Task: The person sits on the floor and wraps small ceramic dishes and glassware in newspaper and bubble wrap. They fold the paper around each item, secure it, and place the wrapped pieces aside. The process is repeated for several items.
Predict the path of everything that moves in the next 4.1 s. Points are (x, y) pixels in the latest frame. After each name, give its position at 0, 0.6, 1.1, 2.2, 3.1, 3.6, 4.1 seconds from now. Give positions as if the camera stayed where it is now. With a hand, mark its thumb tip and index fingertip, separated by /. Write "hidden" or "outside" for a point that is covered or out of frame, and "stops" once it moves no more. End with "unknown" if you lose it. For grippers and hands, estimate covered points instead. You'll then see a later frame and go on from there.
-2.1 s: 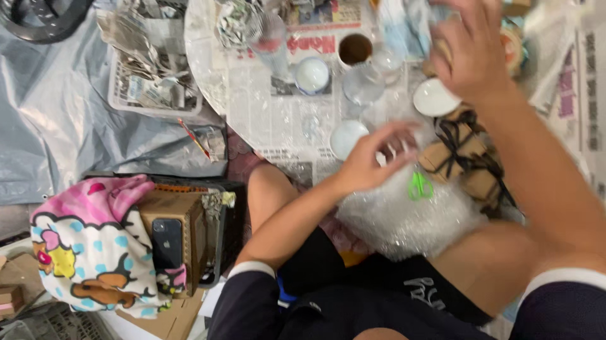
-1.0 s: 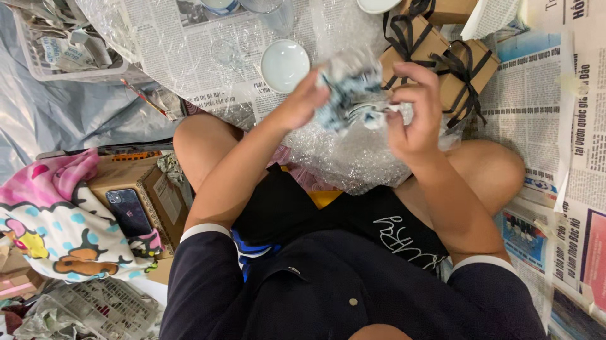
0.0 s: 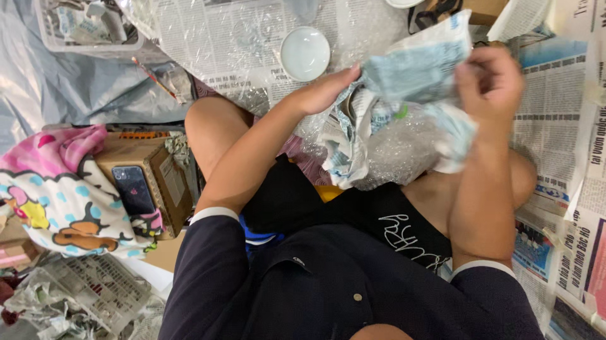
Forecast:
blue-printed newspaper sheet: (393, 99) (372, 82) (307, 100) (338, 62) (336, 69) (257, 87) (305, 64)
small tan ceramic cup with white interior: hidden hidden hidden (317, 109) (360, 114) (394, 50) hidden
left hand: (356, 65)/(360, 66) (334, 70)/(351, 60) (275, 115)/(294, 93) (288, 88)/(326, 84) (299, 95)/(303, 94) (230, 81)/(258, 75) (249, 83)/(269, 61)
right hand: (458, 66)/(466, 60) (419, 129)/(423, 111) (317, 173)/(305, 166) (327, 156)/(321, 134) (380, 137)/(374, 123) (395, 75)/(395, 68) (357, 75)/(357, 67)

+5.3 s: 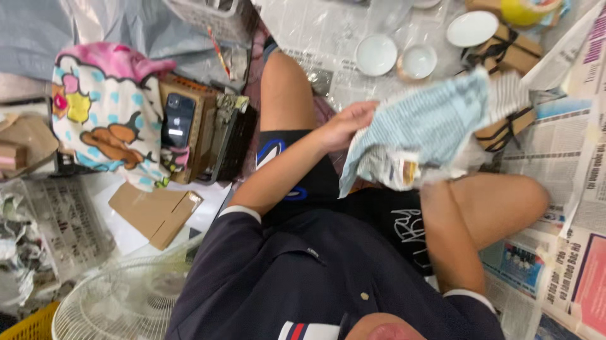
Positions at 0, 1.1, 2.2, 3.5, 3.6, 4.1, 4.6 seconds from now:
blue-printed newspaper sheet: (426, 127) (400, 129) (372, 116) (373, 103) (365, 106) (350, 119) (343, 131)
left hand: (370, 115)/(389, 112) (376, 119)/(381, 102) (360, 122)/(350, 87) (354, 111)/(357, 96) (345, 116)/(349, 99) (316, 153)/(320, 107) (322, 148)/(312, 114)
right hand: (421, 121)/(410, 111) (479, 125)/(474, 115) (394, 137)/(405, 116) (382, 153)/(386, 127) (380, 155)/(378, 134) (360, 145)/(368, 126) (353, 154)/(359, 133)

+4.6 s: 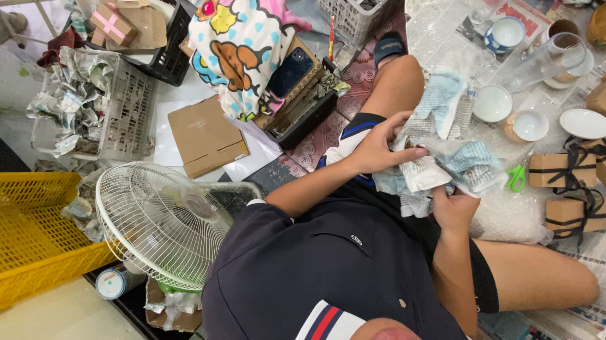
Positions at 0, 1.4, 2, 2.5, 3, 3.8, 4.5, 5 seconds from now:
blue-printed newspaper sheet: (443, 149) (440, 148) (430, 155) (423, 184) (433, 177) (444, 186) (432, 192) (443, 186)
left hand: (421, 153)/(426, 120) (418, 155)/(433, 136) (421, 163)/(434, 144) (426, 168)/(446, 166) (432, 164)/(444, 153) (436, 180)/(452, 160) (421, 191)/(434, 182) (427, 181)/(439, 166)
right hand: (434, 175)/(451, 160) (438, 174)/(448, 157) (461, 178)/(452, 156) (430, 182)/(458, 152) (446, 179)/(461, 162) (450, 189)/(461, 178) (445, 208)/(460, 181) (449, 206)/(487, 185)

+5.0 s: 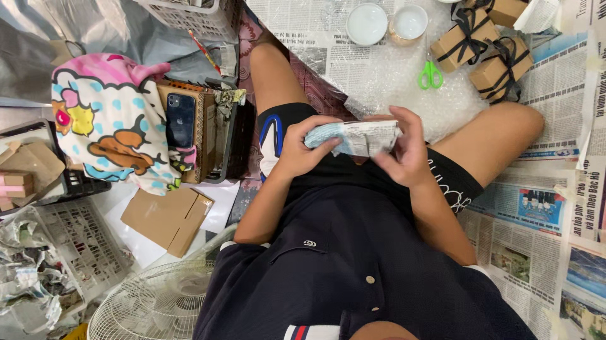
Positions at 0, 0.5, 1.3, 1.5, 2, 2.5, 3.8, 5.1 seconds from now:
left hand: (340, 141)/(340, 121) (344, 138)/(334, 112) (359, 142)/(356, 101) (352, 140)/(354, 109) (349, 143)/(351, 118) (350, 142)/(355, 121) (350, 145)/(348, 120) (340, 149)/(339, 136)
right hand: (372, 150)/(388, 112) (376, 131)/(384, 117) (358, 142)/(361, 132) (351, 146)/(354, 131) (365, 142)/(366, 121) (376, 144)/(376, 122) (377, 137)/(380, 123) (364, 125)/(364, 117)

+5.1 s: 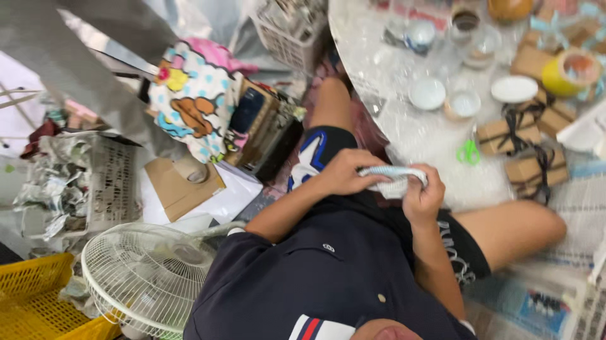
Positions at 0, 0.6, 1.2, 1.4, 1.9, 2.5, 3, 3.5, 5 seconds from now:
left hand: (385, 180)/(388, 169) (383, 184)/(385, 172) (385, 186)/(386, 173) (387, 187)/(389, 172) (387, 186)/(388, 175) (386, 181)/(388, 169) (384, 178)/(386, 163) (380, 174)/(385, 156) (381, 171)/(390, 156)
right hand: (411, 170)/(413, 165) (416, 169)/(411, 165) (414, 169)/(409, 167) (408, 169)/(407, 166) (403, 172)/(402, 168) (401, 179)/(411, 158) (393, 178)/(396, 169) (397, 174)/(400, 165) (395, 176)/(399, 156)

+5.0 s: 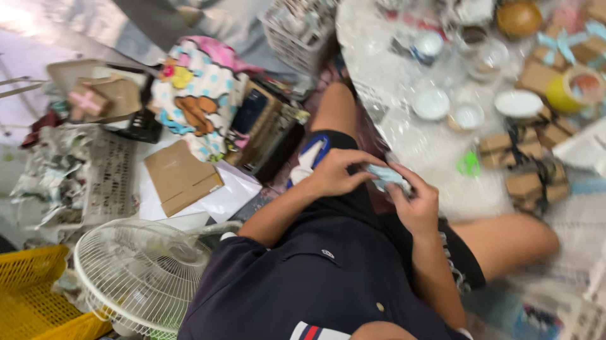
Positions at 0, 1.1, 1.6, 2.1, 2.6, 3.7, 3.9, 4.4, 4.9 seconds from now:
blue-printed newspaper sheet: (388, 178) (408, 164) (403, 162) (387, 134) (374, 121) (305, 15) hidden hidden hidden
left hand: (375, 177)/(386, 161) (397, 160)/(403, 146) (399, 157)/(398, 150) (377, 136)/(379, 124) (366, 125)/(367, 118) (310, 13)/outside (323, 20)/outside outside (379, 8)/outside
right hand: (390, 182)/(395, 163) (406, 173)/(413, 155) (409, 164)/(408, 156) (396, 131)/(392, 124) (374, 131)/(377, 126) (369, 132)/(366, 124) (373, 131)/(372, 119) (404, 124)/(408, 105) (404, 113)/(407, 93)

